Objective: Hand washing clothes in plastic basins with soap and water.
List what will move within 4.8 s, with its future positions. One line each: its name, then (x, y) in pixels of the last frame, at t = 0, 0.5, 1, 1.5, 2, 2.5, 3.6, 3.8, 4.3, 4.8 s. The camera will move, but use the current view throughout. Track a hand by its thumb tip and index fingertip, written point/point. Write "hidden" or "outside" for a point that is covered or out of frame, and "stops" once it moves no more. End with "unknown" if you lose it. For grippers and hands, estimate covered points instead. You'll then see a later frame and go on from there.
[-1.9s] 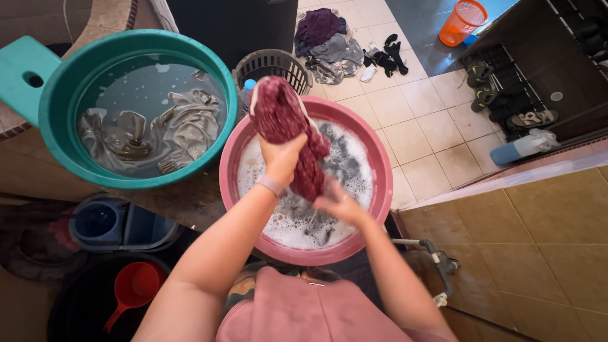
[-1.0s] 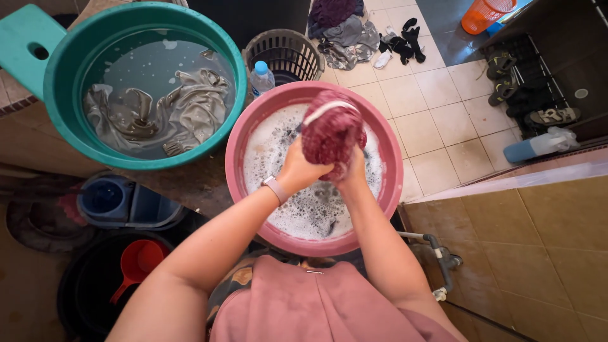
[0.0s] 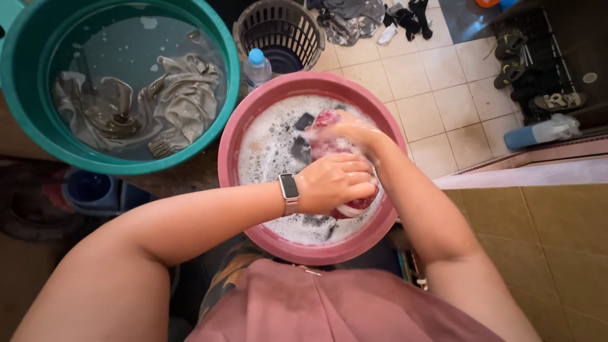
red patterned garment: (337, 157) (318, 162) (325, 123) (343, 141) (368, 173) (341, 187) (329, 188) (357, 163) (316, 110) (172, 88)
left hand: (351, 197)/(370, 188) (338, 212)/(340, 203) (299, 127)/(314, 115) (317, 124)/(319, 102) (374, 220)/(399, 208) (368, 241)/(370, 237) (356, 232)/(352, 229) (355, 218)/(360, 216) (257, 88)/(247, 85) (135, 109)/(155, 126)
right hand: (319, 130)/(315, 130) (308, 155)/(306, 150) (340, 122)/(344, 119) (389, 149)/(389, 117) (353, 138)/(351, 143) (326, 163)/(323, 166) (312, 157)/(308, 164) (356, 143)/(348, 138) (379, 155)/(369, 120) (286, 87)/(282, 55)

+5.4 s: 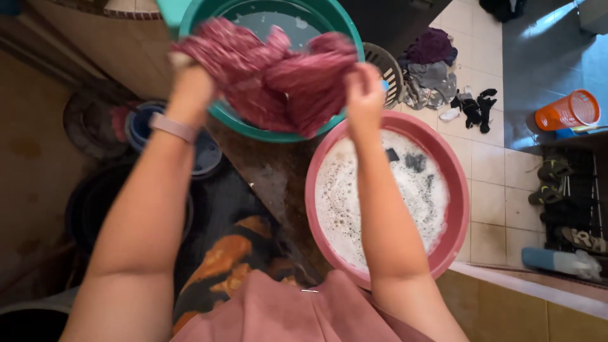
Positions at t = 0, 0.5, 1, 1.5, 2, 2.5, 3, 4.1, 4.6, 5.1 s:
red patterned garment: (271, 78) (245, 38) (249, 31) (265, 52) (273, 79) (256, 75) (270, 66) (265, 72) (257, 57) (262, 61)
left hand: (215, 54)/(223, 68) outside/(251, 3) outside (241, 85)/(247, 50) (246, 95)/(245, 89) (242, 94)/(253, 77) (244, 83)/(255, 55) (246, 107)/(243, 93) (249, 106)/(262, 90) (243, 85)/(255, 70)
right hand: (351, 73)/(353, 67) (274, 65)/(279, 46) (401, 74)/(395, 73) (247, 92)/(277, 55) (258, 120)/(277, 110) (263, 81)/(272, 79) (260, 101)/(279, 77) (269, 130)/(292, 97) (283, 116)/(293, 102) (277, 116)/(295, 86)

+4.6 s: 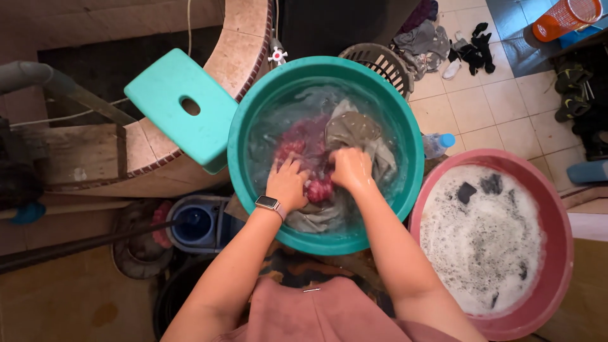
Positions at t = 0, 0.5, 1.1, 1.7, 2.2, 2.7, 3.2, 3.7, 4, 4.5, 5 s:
red patterned garment: (306, 157) (307, 153) (301, 168) (308, 142) (302, 134) (300, 147) stops
clear plastic bottle: (434, 145) (434, 145) (434, 145) (434, 145) (434, 145) (434, 145) (434, 153) (482, 121) (359, 141) (303, 154) (282, 154)
blue bottle cap: (447, 141) (447, 141) (447, 141) (447, 141) (447, 141) (447, 141) (447, 151) (504, 111) (387, 127) (354, 146) (360, 167)
left hand: (304, 193)/(309, 171) (289, 175)/(293, 154) (292, 178)/(286, 151) (272, 177)/(271, 177) (267, 170)/(270, 162) (280, 175)/(283, 166) (384, 184)/(387, 169) (375, 165)/(378, 133) (372, 158)/(352, 111) (305, 177)/(305, 140) (304, 167)/(322, 151)
right hand: (335, 183)/(336, 163) (320, 177)/(325, 141) (300, 208)/(289, 169) (284, 181)/(281, 159) (274, 180)/(273, 158) (336, 166)/(330, 159) (439, 152)/(449, 142) (478, 106)/(504, 105) (364, 123)/(391, 123) (351, 151)/(344, 138) (358, 170)/(359, 156)

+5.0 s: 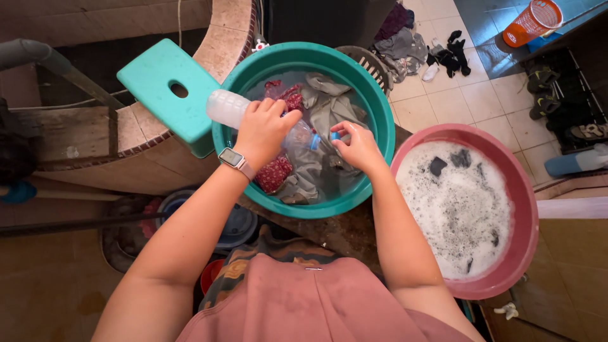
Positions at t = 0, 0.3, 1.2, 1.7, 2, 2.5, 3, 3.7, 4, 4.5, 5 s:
red patterned garment: (275, 161) (275, 161) (275, 161) (275, 161) (275, 161) (275, 161) (275, 161) (275, 161) (275, 161) (275, 161) (280, 114)
light grey-beige garment: (323, 128) (323, 128) (323, 128) (323, 128) (323, 128) (323, 128) (323, 128) (323, 128) (338, 129) (322, 132) (321, 151)
clear plastic bottle: (258, 119) (276, 129) (275, 131) (303, 146) (316, 157) (350, 153) (440, 109) (413, 125) (403, 126) stops
blue bottle cap: (334, 137) (348, 142) (354, 155) (356, 137) (351, 146) (376, 144) (475, 101) (423, 121) (413, 119) stops
left hand: (281, 134)/(296, 117) (303, 138)/(310, 136) (305, 142)/(307, 142) (318, 163)/(323, 127) (329, 176)/(338, 143) (357, 168)/(361, 135) (422, 141)/(433, 85) (344, 150)/(350, 132) (292, 172)/(284, 147) (274, 164)/(269, 145) (286, 168)/(270, 166)
right hand: (334, 142)/(335, 129) (346, 149)/(348, 136) (352, 161)/(354, 147) (354, 148)/(352, 126) (349, 159)/(344, 137) (372, 127)/(376, 135) (448, 96)/(476, 99) (409, 122)/(426, 113) (341, 191)/(337, 192) (289, 166)/(285, 159) (324, 175)/(334, 171)

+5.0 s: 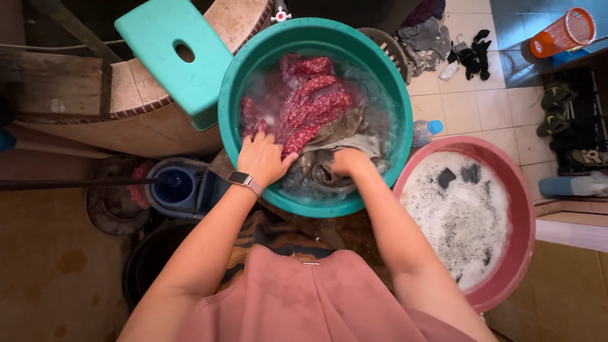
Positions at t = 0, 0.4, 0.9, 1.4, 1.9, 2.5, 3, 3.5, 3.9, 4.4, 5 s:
red patterned garment: (304, 105) (311, 99) (334, 73) (306, 84) (294, 97) (283, 112) (317, 93) (294, 116) (307, 102) (285, 102) (302, 125)
light grey-beige garment: (337, 147) (319, 165) (395, 89) (355, 98) (322, 119) (309, 125) (376, 58) (337, 88) (338, 107) (316, 121) (347, 80)
left hand: (294, 157)/(278, 151) (285, 149)/(286, 134) (327, 58)/(336, 36) (310, 57)/(309, 36) (288, 148)/(291, 115) (282, 156)/(290, 152) (321, 57)/(332, 44) (304, 86)/(302, 74) (280, 122)/(281, 89) (285, 144)/(277, 130) (280, 114)/(277, 108)
right hand: (329, 166)/(340, 164) (320, 149)/(316, 143) (464, 40)/(472, 28) (377, 75)/(383, 76) (306, 158)/(304, 118) (319, 139)/(322, 122) (384, 60)/(392, 41) (345, 103)/(354, 77) (286, 129)/(291, 91) (296, 141)/(298, 108) (329, 107)/(336, 102)

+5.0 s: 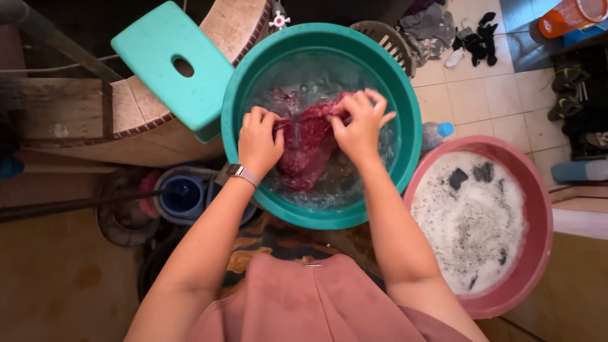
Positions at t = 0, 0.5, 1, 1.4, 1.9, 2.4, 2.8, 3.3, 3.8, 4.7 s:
red patterned garment: (306, 141) (334, 139) (315, 129) (293, 118) (305, 133) (325, 120) (341, 125) (329, 141) (354, 162) (354, 162)
left hand: (282, 130)/(280, 125) (283, 134)/(282, 121) (283, 140)/(283, 114) (294, 151)/(298, 130) (297, 155)/(297, 142) (284, 145)/(285, 124) (285, 141)/(287, 128) (295, 141)/(302, 129) (413, 213)/(424, 200) (439, 225)/(439, 194)
right hand: (333, 120)/(340, 115) (397, 94)/(407, 103) (310, 153)/(320, 117) (313, 157)/(324, 138) (324, 127)/(327, 115) (290, 147)/(294, 120) (305, 140)/(307, 132) (323, 154)/(330, 133) (429, 237)/(442, 225) (512, 224)/(523, 217)

